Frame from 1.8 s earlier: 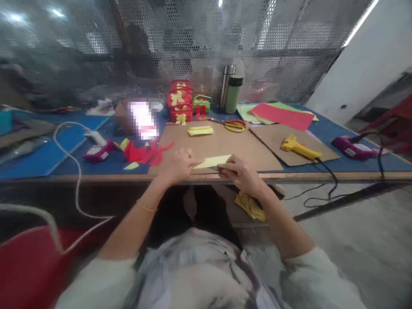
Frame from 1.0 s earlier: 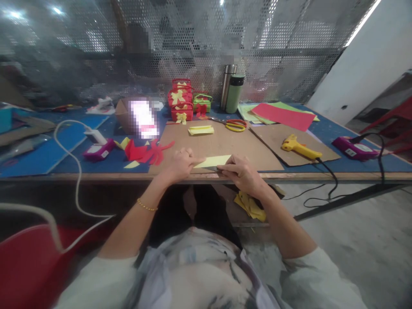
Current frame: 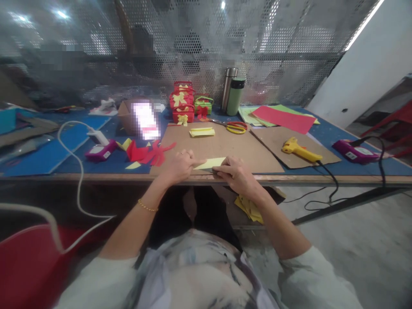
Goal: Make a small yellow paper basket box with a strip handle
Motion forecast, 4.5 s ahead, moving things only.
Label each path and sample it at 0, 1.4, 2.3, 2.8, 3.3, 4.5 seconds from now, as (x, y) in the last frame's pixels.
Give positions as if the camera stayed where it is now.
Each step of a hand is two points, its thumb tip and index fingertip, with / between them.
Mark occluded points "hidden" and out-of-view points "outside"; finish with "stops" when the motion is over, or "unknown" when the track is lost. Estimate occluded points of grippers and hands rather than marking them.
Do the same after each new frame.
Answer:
slim metal craft knife: (212, 170) (209, 171) (207, 172) (204, 172) (203, 172) (200, 172)
yellow paper strip: (215, 163) (207, 163) stops
left hand: (191, 163)/(206, 161) (184, 165)/(194, 164) (181, 165)/(193, 166) stops
right hand: (218, 171)/(210, 172) (214, 171)/(206, 172) (212, 171)/(204, 172) (210, 171)/(201, 172) (208, 172)/(200, 173) (205, 172)/(198, 175)

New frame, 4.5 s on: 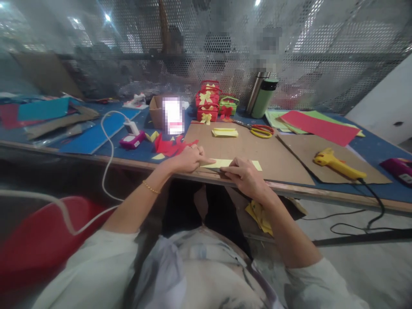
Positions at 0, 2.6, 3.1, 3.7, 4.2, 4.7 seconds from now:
slim metal craft knife: (220, 170) (258, 145) hidden hidden hidden hidden
yellow paper strip: (227, 163) (234, 172) (222, 139) (233, 133) (241, 128) (229, 140)
yellow paper strip: hidden hidden (217, 137) (187, 128) (201, 138) (194, 145)
left hand: (198, 160)/(214, 162) (214, 173)/(221, 172) (209, 144)/(202, 149) (180, 131)/(177, 140) (210, 148)/(207, 134) (219, 147)/(213, 154)
right hand: (225, 171)/(217, 172) (263, 145)/(257, 148) (246, 132)/(234, 140) (244, 133)/(247, 140) (248, 131)/(249, 140) (251, 134)/(247, 143)

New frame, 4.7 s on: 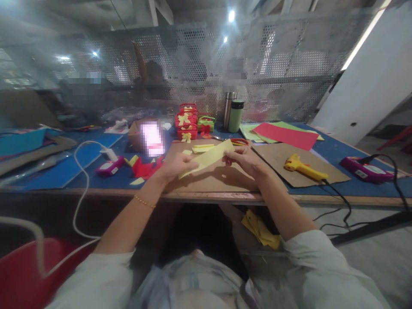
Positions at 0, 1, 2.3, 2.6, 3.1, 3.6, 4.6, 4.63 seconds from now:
yellow paper strip: (207, 159) (214, 176) stops
left hand: (199, 166)/(194, 173) (193, 178)/(196, 180) (196, 176)/(195, 181) (196, 175)/(194, 180) stops
right hand: (224, 152)/(224, 160) (233, 178)/(227, 181) (227, 176)/(230, 180) (227, 177)/(230, 180) (226, 175)/(230, 179) (227, 175)/(229, 178) (227, 176)/(232, 178) (227, 176)/(232, 178)

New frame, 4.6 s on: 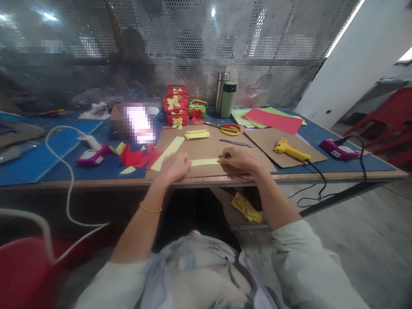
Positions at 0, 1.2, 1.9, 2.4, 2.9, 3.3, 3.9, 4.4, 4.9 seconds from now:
left hand: (187, 161)/(186, 167) (188, 161)/(186, 167) (187, 162)/(185, 168) (180, 161)/(181, 167) (179, 163)/(180, 165) (179, 163)/(180, 166) (186, 176)/(185, 169) (199, 183)/(186, 166) (205, 186)/(192, 167)
right hand: (220, 161)/(225, 163) (220, 159)/(210, 161) stops

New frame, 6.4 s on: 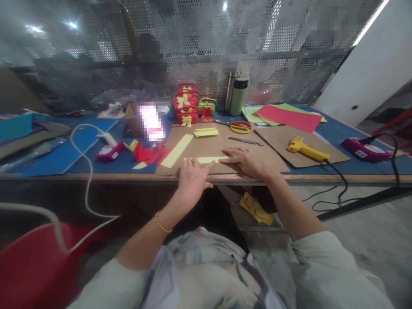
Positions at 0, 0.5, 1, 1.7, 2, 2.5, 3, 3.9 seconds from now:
left hand: (211, 185)/(212, 161) (210, 186)/(214, 161) (210, 184)/(214, 160) (210, 184)/(214, 160) (210, 184)/(213, 161) (210, 184)/(214, 161) (209, 185)/(213, 161) (201, 182)/(192, 164)
right hand: (227, 161)/(218, 161) (228, 160)/(217, 162) (226, 165)/(220, 163) (214, 174)/(217, 166) (221, 170)/(227, 169) (227, 167)/(233, 169) (218, 170)/(222, 167) (213, 174)/(217, 170)

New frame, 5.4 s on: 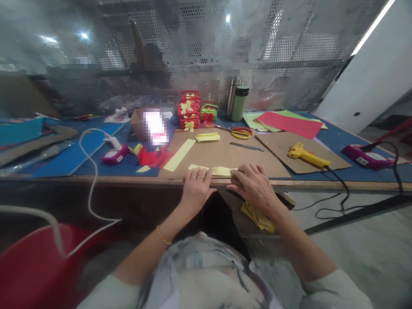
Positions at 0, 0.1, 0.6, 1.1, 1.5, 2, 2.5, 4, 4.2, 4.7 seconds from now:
yellow paper strip: (214, 171) (215, 173) (215, 183) (197, 175) (206, 159) (213, 169) stops
left hand: (214, 188)/(212, 170) (213, 186)/(214, 173) (217, 181)/(228, 178) (203, 173)/(213, 173) (199, 162)/(202, 152) (213, 174)/(212, 174) (218, 174)/(218, 172) (222, 170)/(218, 170) (221, 168)/(220, 171) (223, 165)/(220, 169)
right hand: (229, 181)/(231, 177) (233, 181)/(233, 179) (231, 195)/(223, 194) (219, 189)/(216, 180) (235, 166)/(229, 168) (231, 172)/(229, 178) (233, 171)/(229, 173) (235, 172)/(234, 174) (234, 169)/(234, 176) (236, 166)/(238, 169)

